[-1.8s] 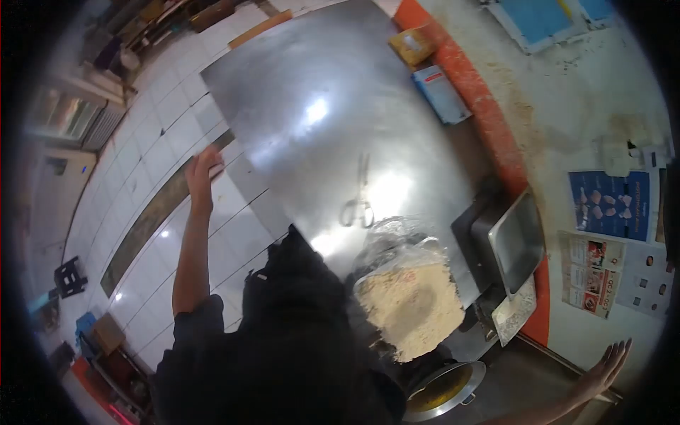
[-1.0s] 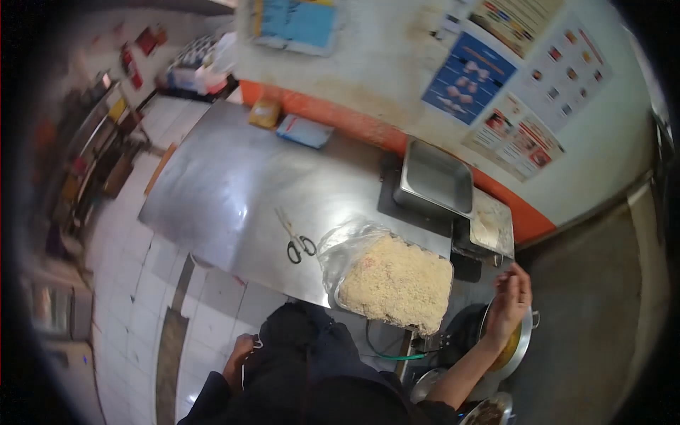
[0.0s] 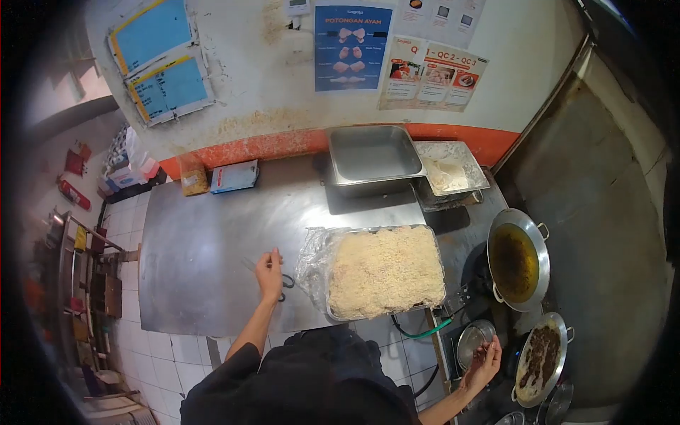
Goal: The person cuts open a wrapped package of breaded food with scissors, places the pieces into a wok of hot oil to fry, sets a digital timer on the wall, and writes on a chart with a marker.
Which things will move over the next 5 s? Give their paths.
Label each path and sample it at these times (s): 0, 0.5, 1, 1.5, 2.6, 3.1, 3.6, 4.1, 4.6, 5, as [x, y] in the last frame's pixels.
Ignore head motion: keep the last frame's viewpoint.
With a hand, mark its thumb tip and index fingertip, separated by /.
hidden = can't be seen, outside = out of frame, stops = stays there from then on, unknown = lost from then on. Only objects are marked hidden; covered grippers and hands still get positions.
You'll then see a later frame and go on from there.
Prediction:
left hand: [276, 250]/[280, 262] [297, 230]/[301, 243] [269, 247]/[271, 250] [291, 286]/[287, 283] [320, 328]/[316, 322] [338, 328]/[334, 325] [382, 319]/[378, 315] [394, 295]/[396, 285] [391, 292]/[396, 280] [397, 281]/[397, 274]
right hand: [495, 343]/[494, 336] [494, 344]/[494, 338] [436, 341]/[431, 339] [349, 363]/[350, 362] [357, 392]/[360, 390] [369, 393]/[370, 383] [415, 384]/[414, 378] [428, 367]/[427, 362] [427, 357]/[428, 352] [426, 362]/[427, 357]

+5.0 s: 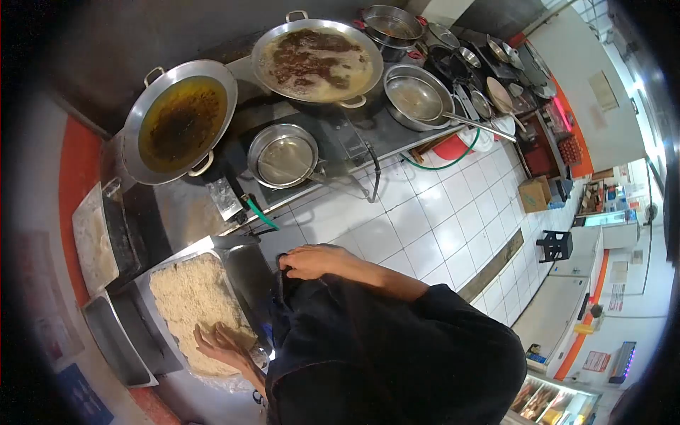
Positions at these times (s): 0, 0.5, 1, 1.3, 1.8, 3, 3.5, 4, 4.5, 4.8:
left hand: [207, 333]/[202, 325] [128, 262]/[125, 258] [107, 186]/[102, 176] [123, 280]/[123, 279] [184, 359]/[183, 361] [198, 334]/[189, 337] [196, 334]/[193, 335] [192, 330]/[194, 333] [189, 317]/[176, 323] [189, 319]/[174, 325]
right hand: [290, 276]/[285, 268] [287, 270]/[283, 262] [297, 267]/[294, 258] [292, 263]/[288, 253] [286, 266]/[281, 257] unknown

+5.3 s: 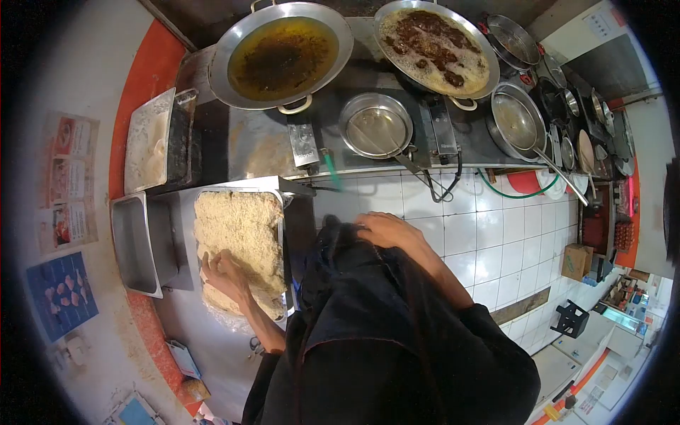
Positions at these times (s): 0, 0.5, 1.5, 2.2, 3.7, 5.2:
left hand: [223, 251]/[211, 252] [180, 121]/[175, 119] [176, 256]/[175, 253] [230, 339]/[230, 335] [243, 333]/[234, 333] [240, 333]/[234, 338]
right hand: [361, 234]/[358, 224] [364, 235]/[362, 225] [354, 242]/[355, 231] [362, 249]/[366, 240] [382, 222]/[380, 214] [304, 275]/[302, 264]

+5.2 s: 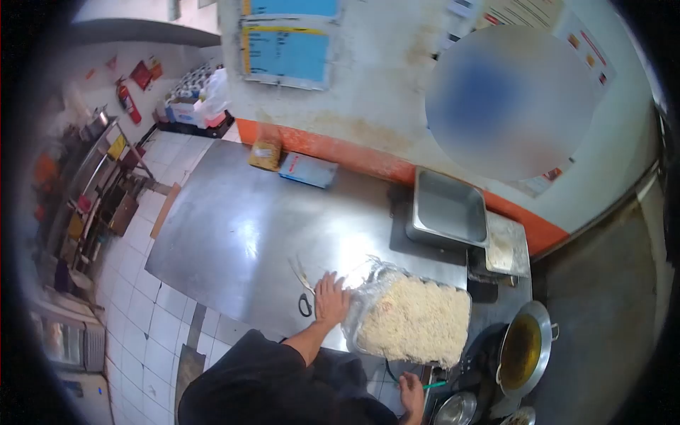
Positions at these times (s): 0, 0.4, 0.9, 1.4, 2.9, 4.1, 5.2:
white marker pen: hidden hidden hidden hidden hidden [224, 244] [243, 26]
left hand: [348, 291]/[341, 277] [353, 292]/[342, 274] [294, 309]/[296, 298] [264, 332]/[265, 323] [236, 313]/[245, 305] [204, 260]/[209, 264] [191, 193]/[188, 199]
right hand: [399, 378]/[402, 375] [332, 355]/[332, 361] [306, 369]/[308, 367] [309, 385]/[311, 379] [230, 325]/[240, 320] [205, 240]/[211, 253] [235, 19]/[246, 13]

